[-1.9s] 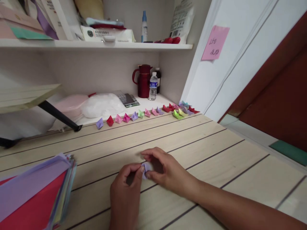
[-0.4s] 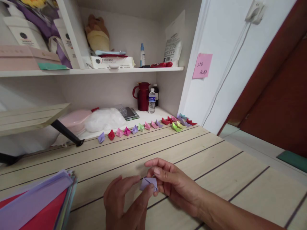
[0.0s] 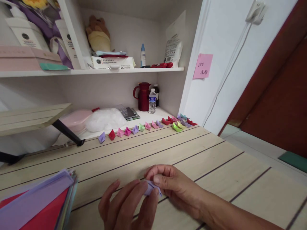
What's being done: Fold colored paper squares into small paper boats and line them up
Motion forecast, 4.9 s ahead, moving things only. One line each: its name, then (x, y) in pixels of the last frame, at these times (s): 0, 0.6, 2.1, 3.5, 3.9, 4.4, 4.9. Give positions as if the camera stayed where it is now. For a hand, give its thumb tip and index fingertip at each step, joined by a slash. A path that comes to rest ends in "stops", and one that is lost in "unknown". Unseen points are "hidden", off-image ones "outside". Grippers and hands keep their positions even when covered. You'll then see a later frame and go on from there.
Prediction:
lavender folded paper boat: (153, 188) (153, 189) (155, 186) (147, 181) (149, 181) (149, 182) (147, 178)
left hand: (144, 194)/(158, 194) (150, 195)/(161, 192) (154, 184)/(151, 180) (143, 180)/(141, 175) (148, 180)/(143, 176) (146, 178)/(140, 169) (144, 178)/(139, 170)
right hand: (153, 181)/(150, 181) (153, 180)/(150, 183) (151, 172)/(158, 181) (153, 185)/(142, 171) (156, 184)/(144, 173) (156, 184)/(151, 180) (154, 183)/(148, 180)

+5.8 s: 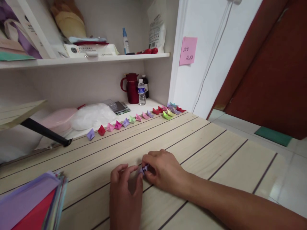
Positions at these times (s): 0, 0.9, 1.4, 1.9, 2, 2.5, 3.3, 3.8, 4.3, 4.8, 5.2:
left hand: (141, 172)/(139, 168) (138, 180)/(140, 172) (138, 180)/(141, 174) (137, 174)/(141, 171) (138, 175)/(142, 172) (140, 178)/(144, 175) (140, 178)/(144, 175) (138, 176)/(141, 171) (137, 176)/(142, 179) (137, 171)/(138, 172) (137, 171)/(137, 172)
right hand: (149, 171)/(145, 170) (147, 175)/(141, 174) (146, 176)/(140, 176) (144, 172)/(145, 170) (145, 174)/(146, 171) (148, 175)/(147, 173) (150, 174)/(146, 177) (146, 173)/(146, 172) (143, 173)/(145, 175) (139, 173)/(146, 172) (144, 168)/(144, 173)

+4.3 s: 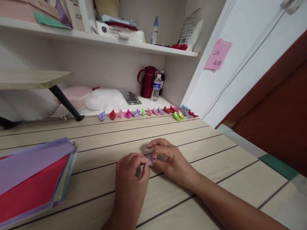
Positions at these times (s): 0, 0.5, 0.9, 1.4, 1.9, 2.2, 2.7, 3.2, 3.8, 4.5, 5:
lavender folded paper boat: (151, 160) (150, 158) (151, 157) (154, 152) (150, 160) (148, 161) (149, 161) (149, 163) (147, 161) (143, 168) (141, 163)
left hand: (144, 162)/(149, 166) (146, 158)/(146, 159) (146, 157)/(144, 158) (147, 160)/(139, 149) (147, 157)/(146, 157) (146, 158)/(145, 158) (146, 158)/(145, 159) (144, 156)/(144, 158) (145, 157)/(145, 158) (131, 180)/(135, 174) (131, 172)/(134, 163)
right hand: (151, 161)/(153, 163) (147, 160)/(155, 161) (153, 157)/(153, 161) (159, 152)/(156, 157) (149, 162)/(152, 161) (148, 163)/(151, 163) (150, 156)/(153, 164) (151, 172)/(144, 166) (150, 166)/(152, 165) (150, 174)/(143, 169) (153, 169)/(142, 170)

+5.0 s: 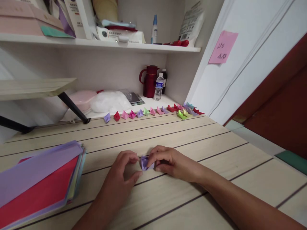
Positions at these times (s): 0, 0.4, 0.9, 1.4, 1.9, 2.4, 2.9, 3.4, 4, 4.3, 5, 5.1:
lavender folded paper boat: (146, 163) (146, 170) (145, 168) (147, 172) (148, 175) (143, 176) (143, 176) (143, 171) (143, 170) (145, 172) (145, 177) (144, 177)
left hand: (137, 172)/(139, 163) (136, 173)/(142, 157) (137, 176)/(137, 169) (136, 178)/(142, 174) (138, 177)/(147, 173) (141, 182)/(145, 173) (143, 183)/(145, 174) (137, 182)/(142, 164) (138, 174)/(139, 174) (137, 180)/(140, 175) (141, 183)/(144, 179) (143, 187)/(144, 176)
right hand: (158, 169)/(147, 170) (157, 167)/(153, 174) (153, 173)/(143, 155) (151, 176)/(148, 167) (152, 175)/(152, 171) (154, 180)/(148, 180) (151, 181)/(146, 179) (150, 176)/(145, 174) (150, 177)/(144, 175) (152, 173)/(145, 177) (152, 175)/(151, 179) (152, 173)/(152, 177)

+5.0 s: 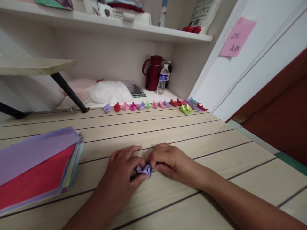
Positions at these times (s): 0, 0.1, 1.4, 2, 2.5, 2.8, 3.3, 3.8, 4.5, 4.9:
left hand: (140, 175)/(144, 171) (143, 179)/(144, 168) (140, 175)/(144, 170) (140, 169)/(142, 173) (137, 171)/(141, 176) (137, 172)/(144, 173) (137, 174)/(140, 160) (137, 176)/(139, 172) (140, 173)/(143, 172) (139, 171)/(142, 171)
right hand: (152, 168)/(152, 171) (152, 165)/(153, 169) (150, 171)/(148, 174) (149, 169)/(146, 154) (151, 181)/(151, 161) (149, 182)/(146, 168) (150, 173)/(150, 177) (146, 175)/(151, 175) (148, 172)/(152, 170) (147, 171)/(146, 152)

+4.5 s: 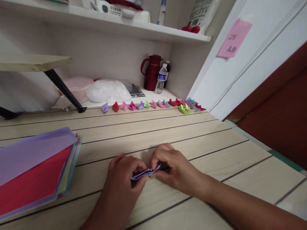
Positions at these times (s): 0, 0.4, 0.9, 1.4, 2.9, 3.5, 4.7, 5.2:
lavender folded paper boat: (147, 172) (147, 170) (148, 165) (145, 166) (149, 167) (147, 170) (151, 168) (153, 168)
left hand: (140, 175)/(144, 174) (140, 172)/(143, 172) (138, 170)/(146, 169) (140, 166)/(145, 169) (143, 168)/(144, 170) (137, 163)/(140, 167) (138, 171)/(152, 162) (141, 173)/(154, 171)
right hand: (149, 173)/(154, 171) (149, 172)/(147, 152) (153, 161)/(152, 156) (155, 159)/(156, 162) (150, 164)/(149, 162) (155, 165)/(152, 165) (155, 163)/(154, 162) (157, 163)/(153, 163)

